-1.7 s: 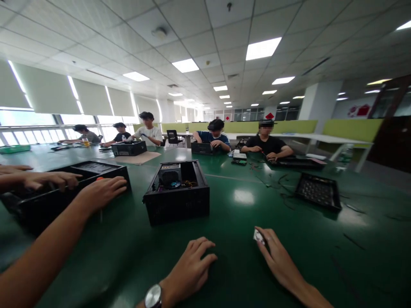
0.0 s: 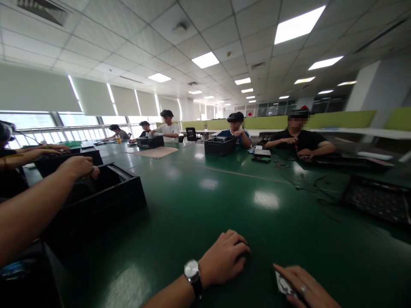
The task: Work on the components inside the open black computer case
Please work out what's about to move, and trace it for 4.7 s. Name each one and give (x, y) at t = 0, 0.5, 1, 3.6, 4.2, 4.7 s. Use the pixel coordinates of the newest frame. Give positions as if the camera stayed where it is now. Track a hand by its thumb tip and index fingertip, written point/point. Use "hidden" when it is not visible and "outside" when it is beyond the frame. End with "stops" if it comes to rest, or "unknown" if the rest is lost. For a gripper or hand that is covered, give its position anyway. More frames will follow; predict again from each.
open black computer case with teal fan: (220, 145) (218, 173) (220, 185) hidden (90, 201) (90, 201)
small flat metal tool: hidden (281, 282) (326, 255) hidden (227, 224) (230, 238)
left hand: (245, 260)/(252, 254) (226, 190)/(226, 183) (224, 190)/(219, 188) unknown

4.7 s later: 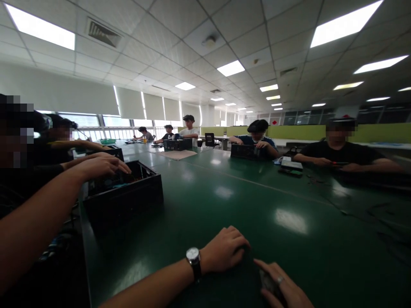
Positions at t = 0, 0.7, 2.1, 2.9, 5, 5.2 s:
open black computer case: (247, 151) (247, 151) (245, 177) (271, 290) hidden (194, 230)
small flat metal tool: (254, 258) (260, 288) (255, 294) outside hidden hidden
left hand: (243, 253)/(250, 248) (243, 259)/(250, 255) (251, 177)/(250, 167) outside outside/(259, 304) (201, 227)/(211, 211)

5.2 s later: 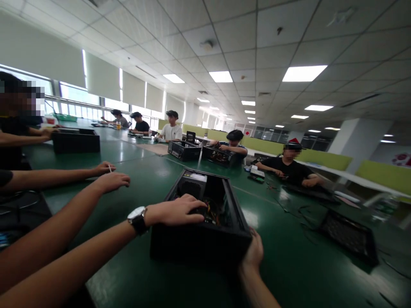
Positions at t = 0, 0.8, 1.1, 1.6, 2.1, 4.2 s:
open black computer case: (202, 220) (129, 187) stops
open black computer case with drive cage: (217, 155) (217, 155) (217, 155) (217, 155) (217, 155) (222, 232)
left hand: (202, 218)/(207, 206) (233, 272)/(241, 271) (230, 280)/(238, 277) (233, 287)/(237, 281) (233, 286)/(236, 277) (259, 298)/(254, 280)
right hand: (250, 231)/(243, 222) (256, 245)/(253, 240) (248, 257)/(240, 252) (250, 258)/(243, 255) (253, 251)/(245, 249) (253, 235)/(239, 216)

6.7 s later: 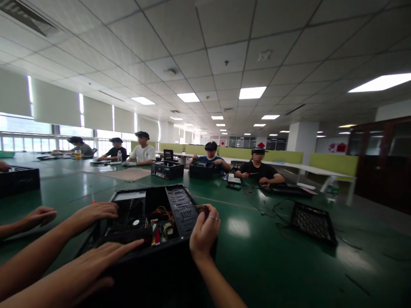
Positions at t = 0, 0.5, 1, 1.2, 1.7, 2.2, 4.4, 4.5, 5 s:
open black computer case with drive cage: (156, 233) (72, 239) stops
open black computer case: (202, 170) (202, 170) (209, 207) (211, 212) outside outside (176, 257) (153, 238) (40, 244)
small flat metal tool: hidden hidden outside (276, 296) hidden hidden hidden hidden hidden
right hand: (206, 213)/(204, 207) (241, 260)/(236, 262) outside/(252, 293) (276, 297)/(264, 278) (235, 260)/(225, 256) (222, 277)/(223, 266) unknown

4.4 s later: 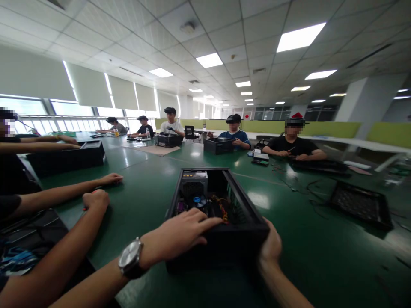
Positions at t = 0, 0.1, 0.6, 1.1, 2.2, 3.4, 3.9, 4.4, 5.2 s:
open black computer case: (215, 216) (192, 200) (116, 196) stops
open black computer case with teal fan: (217, 145) (217, 145) (217, 145) (237, 169) (254, 256) (254, 256) (260, 257) (206, 199) (184, 191)
left hand: (202, 237)/(220, 217) (180, 210)/(196, 196) (192, 241)/(203, 236) (243, 179)/(240, 169) (241, 250)/(247, 220) (224, 238)/(242, 208) outside/(307, 296) (201, 210)/(217, 198) (218, 252)/(230, 249)

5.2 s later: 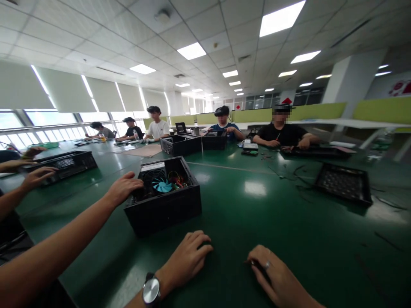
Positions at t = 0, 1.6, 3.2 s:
open black computer case with red motherboard: (215, 141) (219, 189) (222, 241)
left hand: (202, 255)/(214, 250) (224, 197)/(213, 196) (196, 229)/(209, 203)

